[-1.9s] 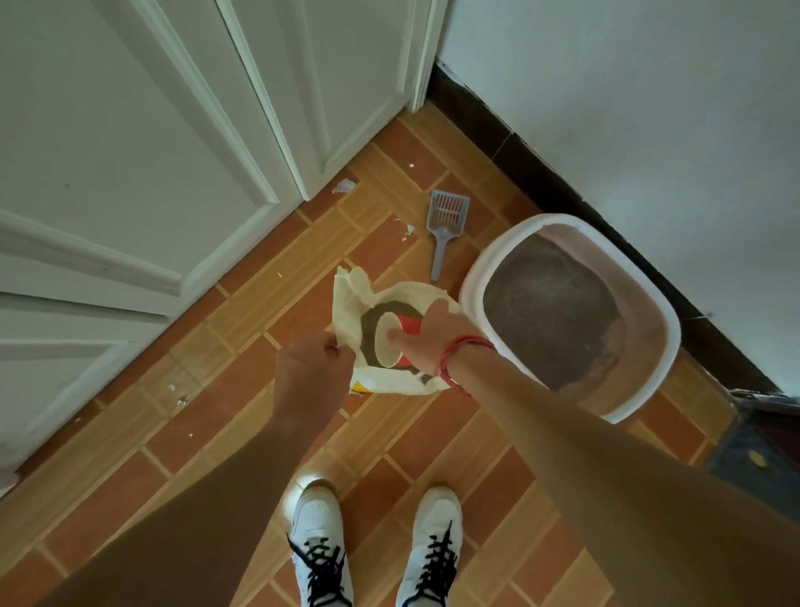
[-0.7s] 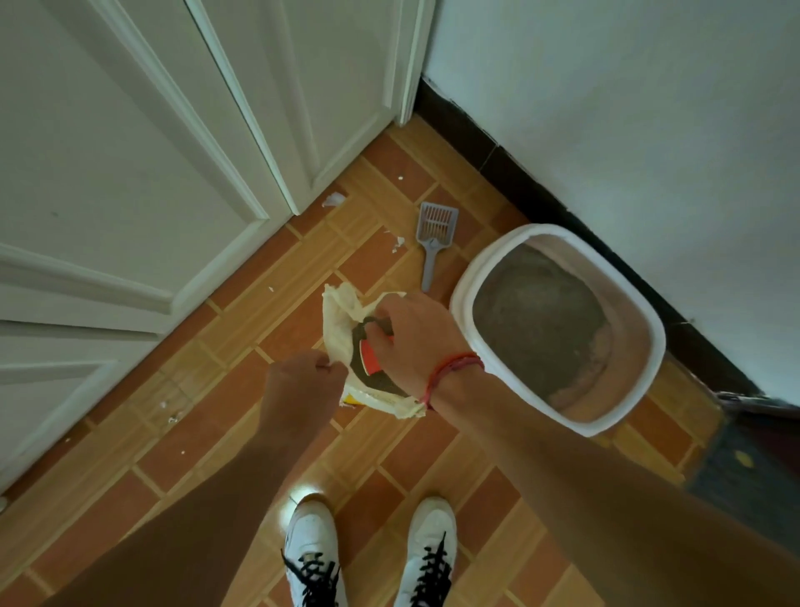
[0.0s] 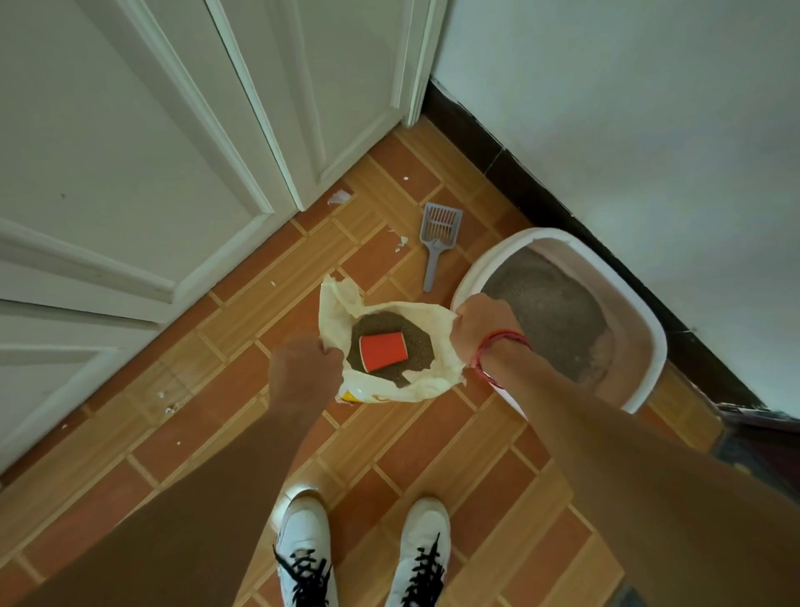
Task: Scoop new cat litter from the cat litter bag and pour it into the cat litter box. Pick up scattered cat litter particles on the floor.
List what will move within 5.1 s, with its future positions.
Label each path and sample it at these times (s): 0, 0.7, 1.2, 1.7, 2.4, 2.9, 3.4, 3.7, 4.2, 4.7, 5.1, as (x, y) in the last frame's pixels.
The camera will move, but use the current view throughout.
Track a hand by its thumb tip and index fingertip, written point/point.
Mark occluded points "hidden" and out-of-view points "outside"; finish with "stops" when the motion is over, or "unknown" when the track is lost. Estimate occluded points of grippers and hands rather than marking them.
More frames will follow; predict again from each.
cream and yellow cat litter bag: (391, 349) (346, 350) (198, 372) (117, 405) (86, 390) stops
red paper cup: (382, 350) (316, 359) (139, 390) (54, 423) (88, 402) (88, 402) hidden hidden hidden hidden hidden
left hand: (326, 349)/(329, 366) (226, 380)/(241, 401) (12, 453)/(40, 479) outside outside outside outside/(130, 424) unknown
right hand: (462, 319)/(464, 328) (415, 315)/(421, 320) (223, 321)/(227, 345) (112, 355)/(120, 374) (69, 329)/(84, 342) (157, 329)/(182, 315) (794, 517)/(725, 362) unknown

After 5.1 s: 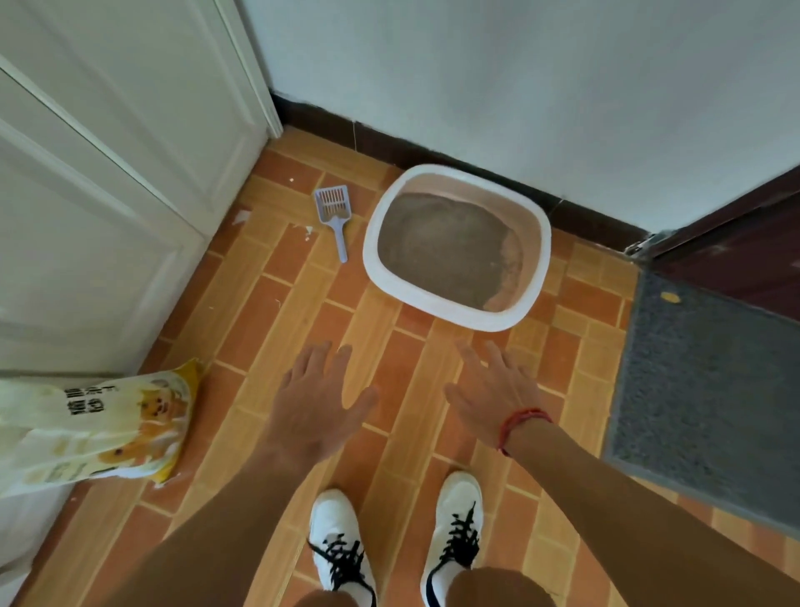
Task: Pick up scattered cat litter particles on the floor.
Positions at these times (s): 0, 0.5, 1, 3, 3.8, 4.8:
left hand: (375, 384)/(348, 345) (386, 353)/(372, 327) (381, 336)/(370, 315) (366, 340)/(389, 339) (355, 339)/(375, 337) (353, 341)/(373, 339)
right hand: (448, 378)/(459, 334) (428, 350)/(432, 331) (423, 341)/(429, 328) (401, 369)/(400, 388) (409, 354)/(409, 355) (403, 340)/(404, 343)

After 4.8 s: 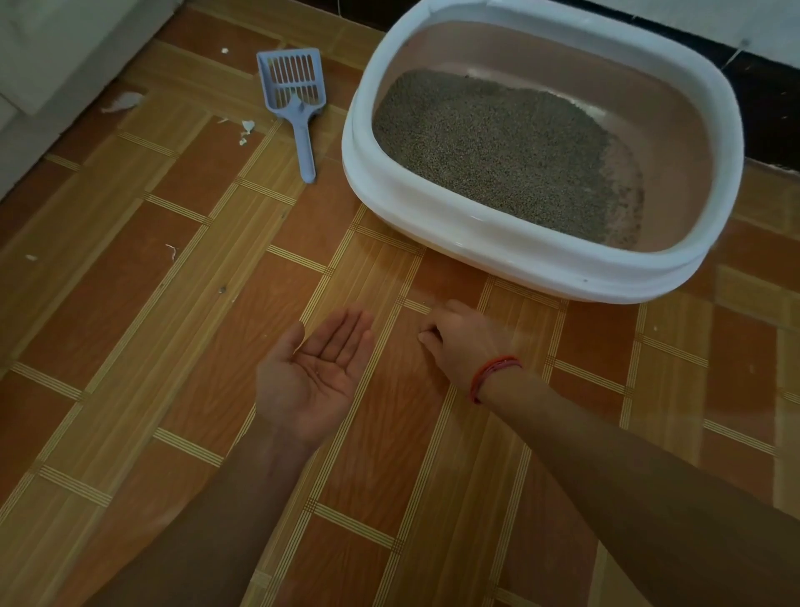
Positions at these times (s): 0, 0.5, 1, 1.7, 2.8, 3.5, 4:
left hand: (312, 318)/(358, 312) (327, 326)/(377, 319) (317, 322)/(359, 312) (322, 320)/(360, 311) (363, 310)/(398, 304) (341, 321)/(376, 313) (346, 324)/(384, 317)
right hand: (424, 324)/(425, 332) (350, 347)/(357, 347) (373, 336)/(367, 357) (420, 296)/(420, 300) (388, 318)/(387, 337) (442, 354)/(442, 355) (434, 346)/(438, 355)

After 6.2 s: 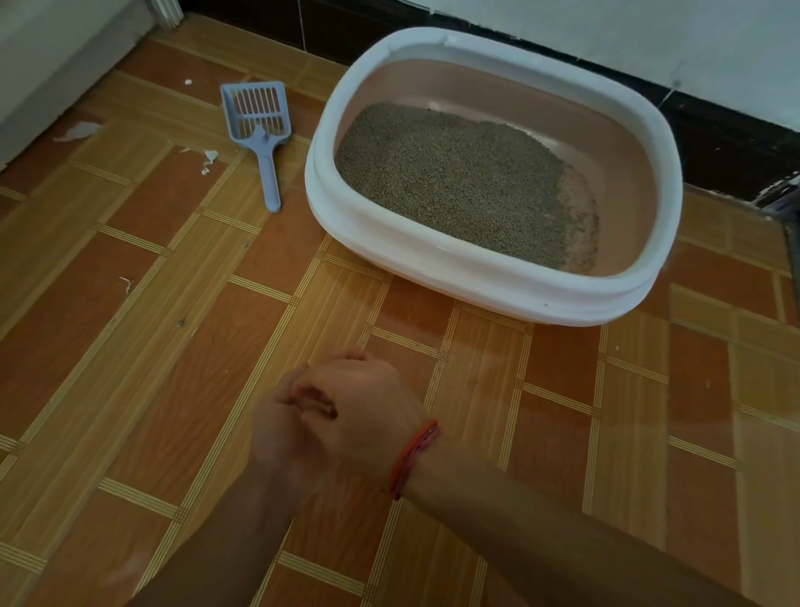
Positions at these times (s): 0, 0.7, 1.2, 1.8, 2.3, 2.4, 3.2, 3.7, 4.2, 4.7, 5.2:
left hand: (321, 376)/(364, 362) (301, 357)/(335, 349) (297, 364)/(334, 352) (311, 368)/(359, 355) (307, 362)/(343, 354) (309, 360)/(347, 352) (313, 362)/(351, 355) (317, 369)/(366, 356) (308, 362)/(343, 355) (322, 351)/(348, 345) (315, 356)/(348, 348)
right hand: (387, 392)/(325, 409) (389, 357)/(386, 362) (382, 351)/(385, 362) (305, 404)/(316, 398) (445, 364)/(440, 364) (450, 373)/(443, 369) (420, 364)/(423, 372) (309, 389)/(316, 393) (432, 343)/(427, 342) (418, 336)/(414, 339) (355, 356)/(351, 361)

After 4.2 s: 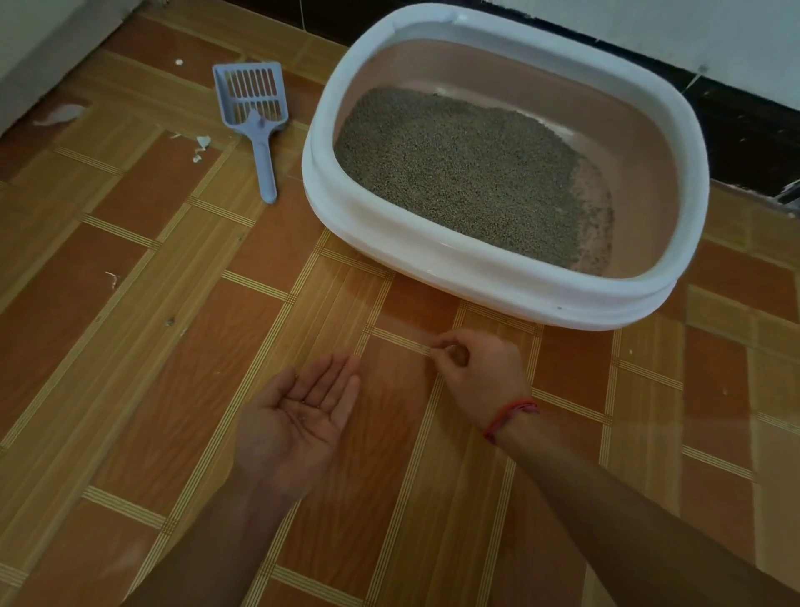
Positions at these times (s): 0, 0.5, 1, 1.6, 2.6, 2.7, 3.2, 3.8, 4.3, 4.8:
left hand: (304, 366)/(341, 360) (318, 355)/(346, 349) (311, 360)/(346, 353) (308, 358)/(339, 351) (301, 360)/(336, 354) (303, 362)/(340, 354) (308, 359)/(341, 353) (305, 362)/(340, 355) (307, 361)/(344, 353) (313, 363)/(356, 356)
right hand: (436, 346)/(430, 345) (421, 338)/(417, 341) (354, 363)/(350, 367) (406, 336)/(399, 336) (387, 327)/(388, 337) (347, 348)/(350, 354) (324, 373)/(321, 378) (455, 316)/(452, 315) (423, 325)/(421, 332) (317, 393)/(307, 391)

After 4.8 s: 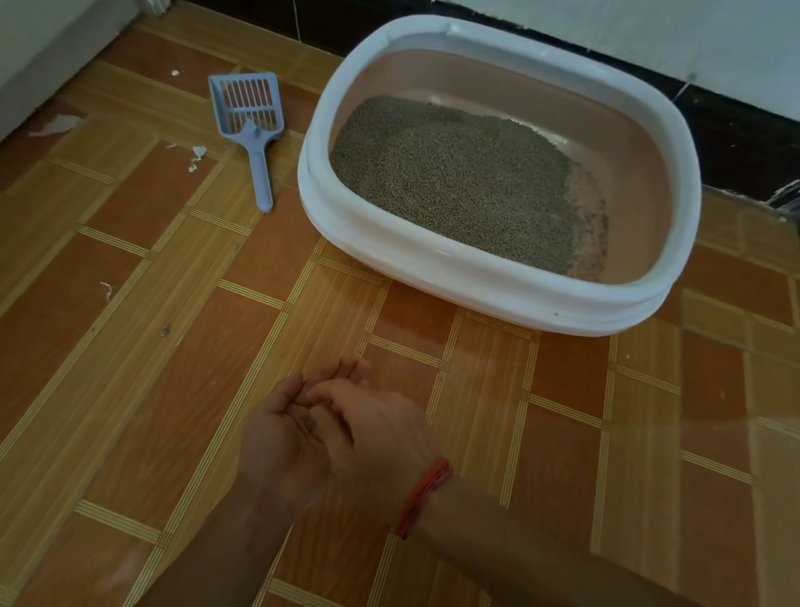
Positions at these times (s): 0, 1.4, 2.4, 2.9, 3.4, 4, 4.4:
small bunch of gray litter particles: (305, 423) (314, 432) (327, 430) (320, 431) (321, 436) (314, 444) (305, 422)
left hand: (310, 372)/(353, 364) (317, 377)/(360, 369) (331, 375)/(371, 373) (335, 379)/(363, 370) (336, 376)/(369, 373) (333, 381)/(367, 376) (310, 362)/(347, 356)
right hand: (314, 402)/(304, 400) (358, 387)/(356, 387) (514, 325)/(518, 325) (510, 325)/(513, 329) (441, 355)/(438, 362) (381, 390)/(364, 387) (462, 382)/(457, 372)

